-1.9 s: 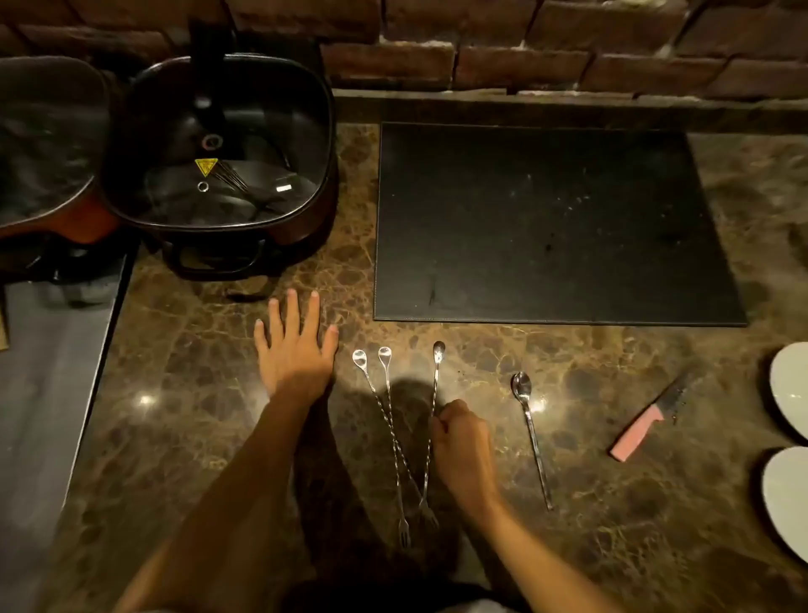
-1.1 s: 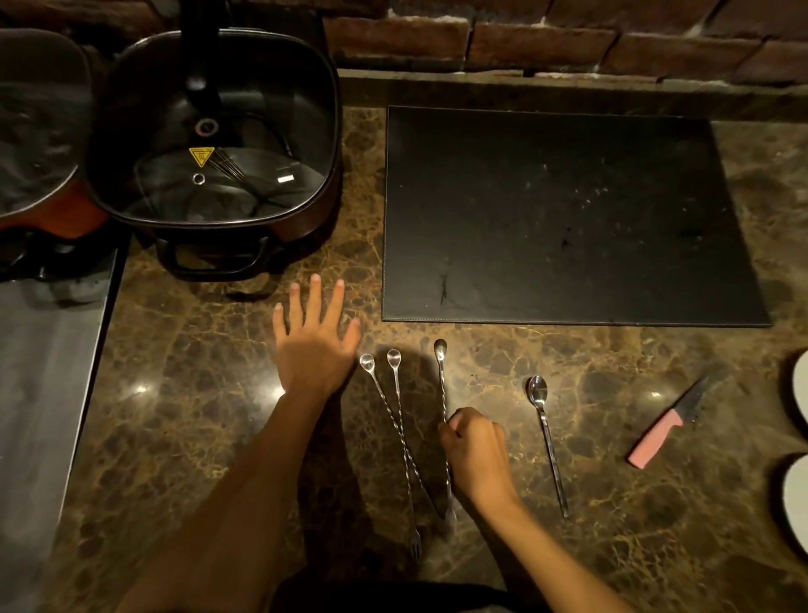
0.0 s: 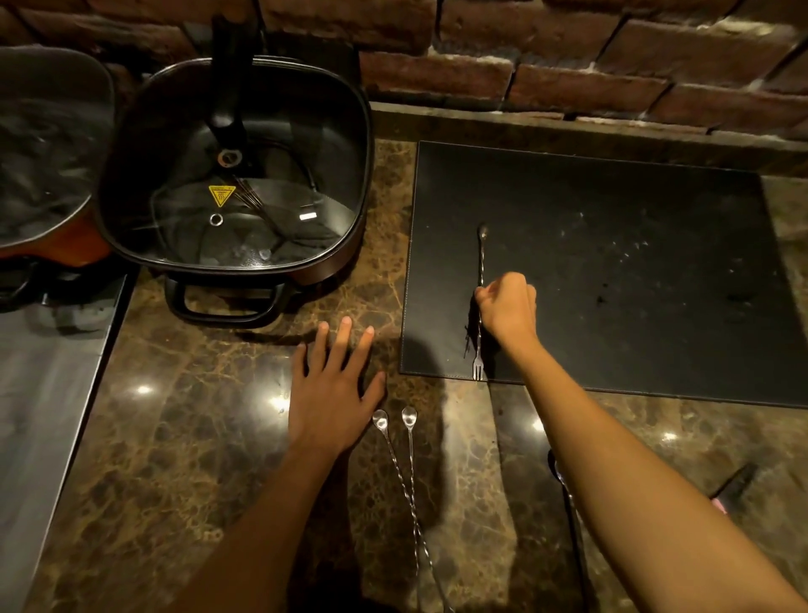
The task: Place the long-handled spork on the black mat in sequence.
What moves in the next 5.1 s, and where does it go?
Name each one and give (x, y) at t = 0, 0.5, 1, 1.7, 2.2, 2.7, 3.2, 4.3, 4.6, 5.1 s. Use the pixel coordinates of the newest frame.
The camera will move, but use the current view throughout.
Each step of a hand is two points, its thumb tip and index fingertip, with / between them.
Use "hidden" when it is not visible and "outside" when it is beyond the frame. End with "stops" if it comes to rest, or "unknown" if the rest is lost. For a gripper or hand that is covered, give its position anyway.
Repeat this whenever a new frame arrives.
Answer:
long twisted metal spork: (412, 508) (412, 508) (415, 510) (443, 404) (452, 300) stops
long twisted metal spork: (414, 514) (414, 514) (414, 514) (414, 514) (414, 514) (414, 514) (414, 514) (426, 348) (421, 300) (421, 299)
right hand: (483, 287)/(486, 298) (484, 287)/(491, 301) (415, 498)/(427, 510) (444, 410)/(447, 429) (454, 292)/(458, 303) (451, 299)/(456, 311) (444, 380)/(447, 402) (432, 352)/(436, 368) (424, 296)/(430, 305) (422, 295)/(428, 306)

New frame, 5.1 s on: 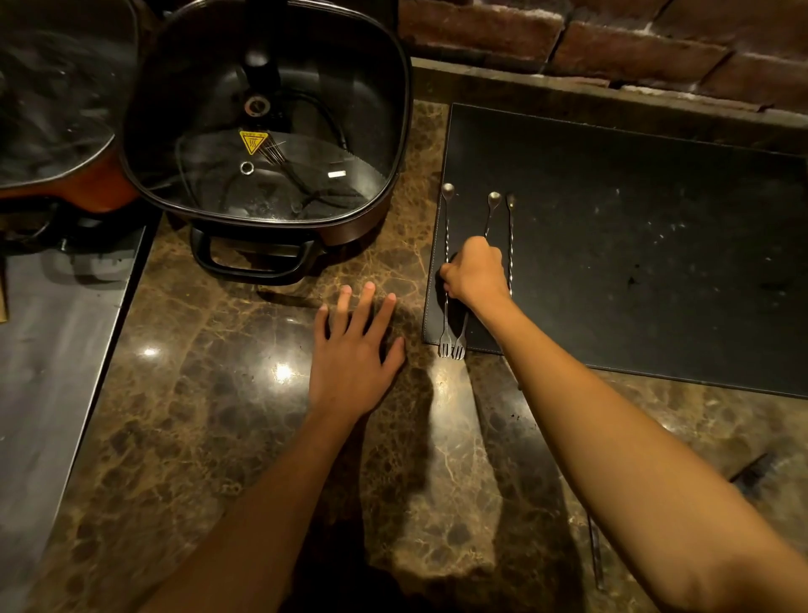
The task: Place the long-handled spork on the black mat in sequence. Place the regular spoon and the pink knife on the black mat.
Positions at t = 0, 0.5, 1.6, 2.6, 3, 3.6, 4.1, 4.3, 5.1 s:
metal spoon: (591, 518) (591, 518) (591, 518) (594, 473) (614, 346) (589, 277) stops
pink-handled knife: (737, 485) (737, 485) (737, 485) (737, 485) (737, 485) (737, 485) (737, 485) (737, 485) (751, 506)
left hand: (395, 337)/(383, 296) (394, 337)/(382, 297) (528, 417)/(537, 371) (545, 436)/(547, 387) (545, 437)/(547, 386) (542, 436)/(545, 387) (546, 436)/(544, 388) (544, 437)/(545, 388) (646, 462)/(652, 408)
right hand: (448, 264)/(454, 277) (446, 264)/(455, 278) (646, 497)/(649, 508) (585, 464)/(590, 484) (611, 342)/(616, 358) (597, 264)/(597, 272) (603, 265)/(603, 278) (623, 278)/(621, 291) (720, 511)/(723, 528)

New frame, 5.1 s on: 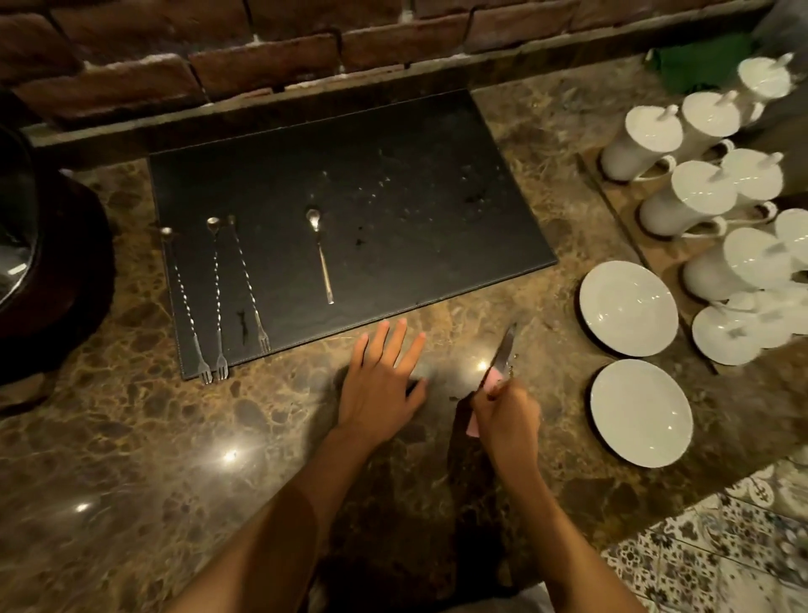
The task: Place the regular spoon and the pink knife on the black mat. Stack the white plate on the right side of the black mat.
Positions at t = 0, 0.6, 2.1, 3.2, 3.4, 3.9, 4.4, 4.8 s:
pink-handled knife: (492, 379) (435, 226) (395, 224) stops
white saucer plate: (641, 412) (641, 412) (641, 412) (633, 408) (626, 392) (560, 264) (495, 225) (504, 222)
left hand: (421, 384)/(415, 337) (439, 379)/(427, 332) (434, 375)/(424, 335) (597, 420)/(606, 406) (582, 403)/(585, 392) (510, 271)/(515, 259) (452, 228)/(454, 224) (454, 239)/(460, 233)
right hand: (483, 394)/(485, 406) (433, 247)/(441, 246) (533, 253)/(531, 256) (675, 386)/(674, 402) (669, 365)/(664, 376) (593, 239)/(599, 240) (528, 205)/(526, 207) (550, 201)/(548, 212)

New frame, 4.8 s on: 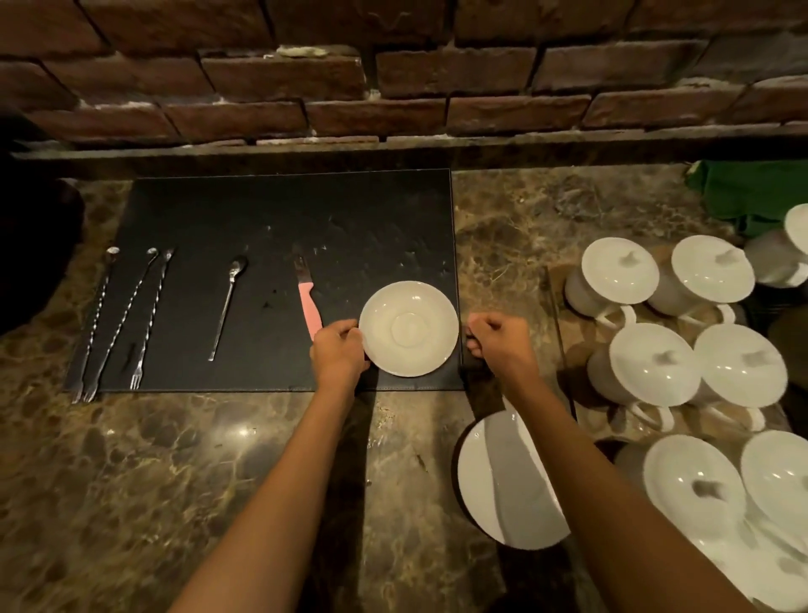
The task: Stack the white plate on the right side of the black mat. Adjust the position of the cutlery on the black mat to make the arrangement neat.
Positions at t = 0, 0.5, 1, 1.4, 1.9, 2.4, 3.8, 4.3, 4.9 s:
white saucer plate: (519, 479) (519, 478) (502, 468) (445, 377) (409, 329) stops
left hand: (354, 330)/(365, 324) (444, 460)/(458, 458) (441, 465)/(459, 461) (380, 378)/(392, 367) (353, 327)/(360, 325) (337, 353)/(348, 350) (36, 444)/(44, 401) (72, 441)/(60, 401) (75, 443)/(67, 401)
right hand: (471, 318)/(462, 331) (573, 451)/(556, 437) (567, 459)/(550, 446) (507, 373)/(489, 362) (463, 324)/(450, 315) (471, 329)/(462, 336) (128, 386)/(103, 396) (137, 314)/(146, 313) (142, 314)/(149, 318)

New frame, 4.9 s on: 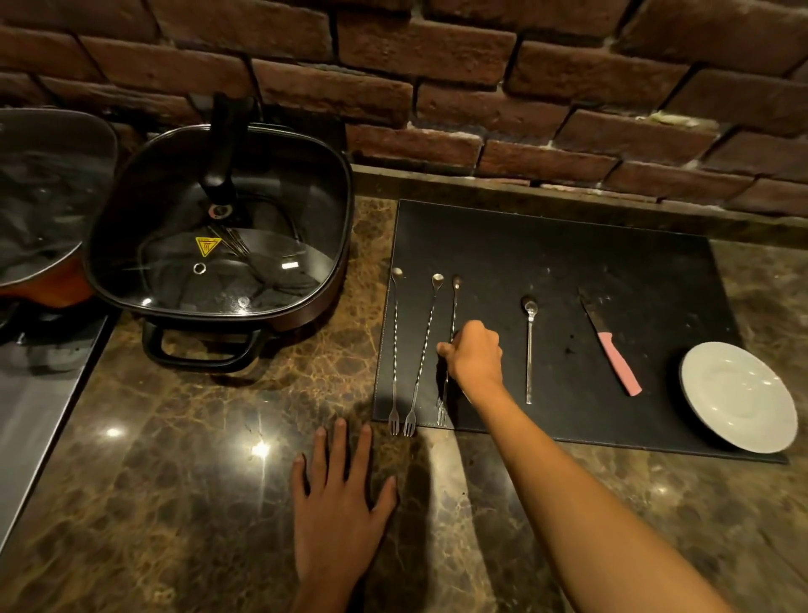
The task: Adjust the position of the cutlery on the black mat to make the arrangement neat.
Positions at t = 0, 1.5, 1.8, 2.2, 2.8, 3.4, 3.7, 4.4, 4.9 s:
left hand: (388, 480)/(360, 430) (387, 478)/(358, 430) (387, 478)/(358, 430) (385, 476)/(358, 429) (356, 419)/(338, 383) stops
right hand: (447, 345)/(457, 350) (456, 347)/(461, 353) (456, 347)/(462, 354) (437, 339)/(444, 345) (431, 348)/(432, 350) (431, 349)/(432, 352) (414, 341)/(417, 349) (399, 348)/(394, 356) (400, 346)/(392, 355)

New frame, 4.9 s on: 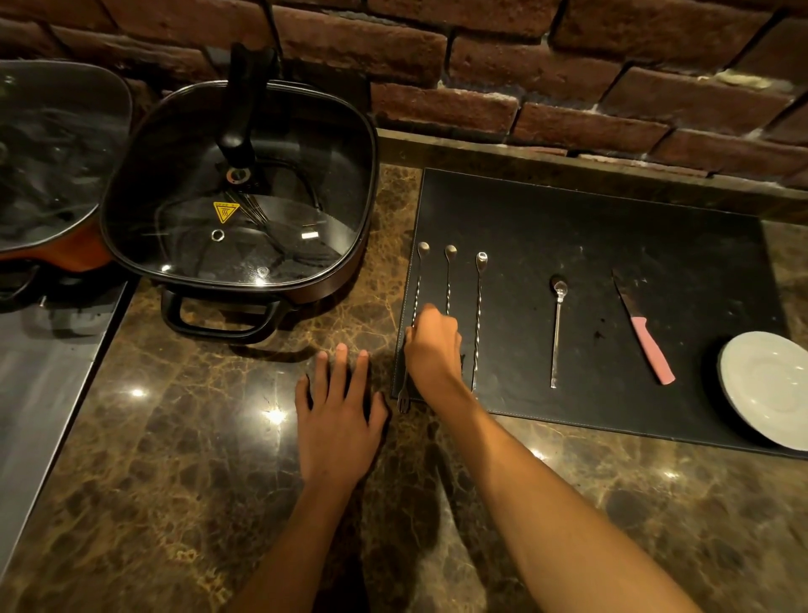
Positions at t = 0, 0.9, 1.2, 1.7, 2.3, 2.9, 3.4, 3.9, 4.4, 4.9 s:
right hand: (422, 323)/(414, 332) (447, 328)/(451, 333) (447, 328)/(448, 333) (446, 330)/(450, 332) (484, 321)/(487, 328) (481, 331)/(481, 338) (482, 335)/(481, 341) (480, 336)/(478, 342) (545, 322)/(537, 326) (557, 325)/(565, 330)

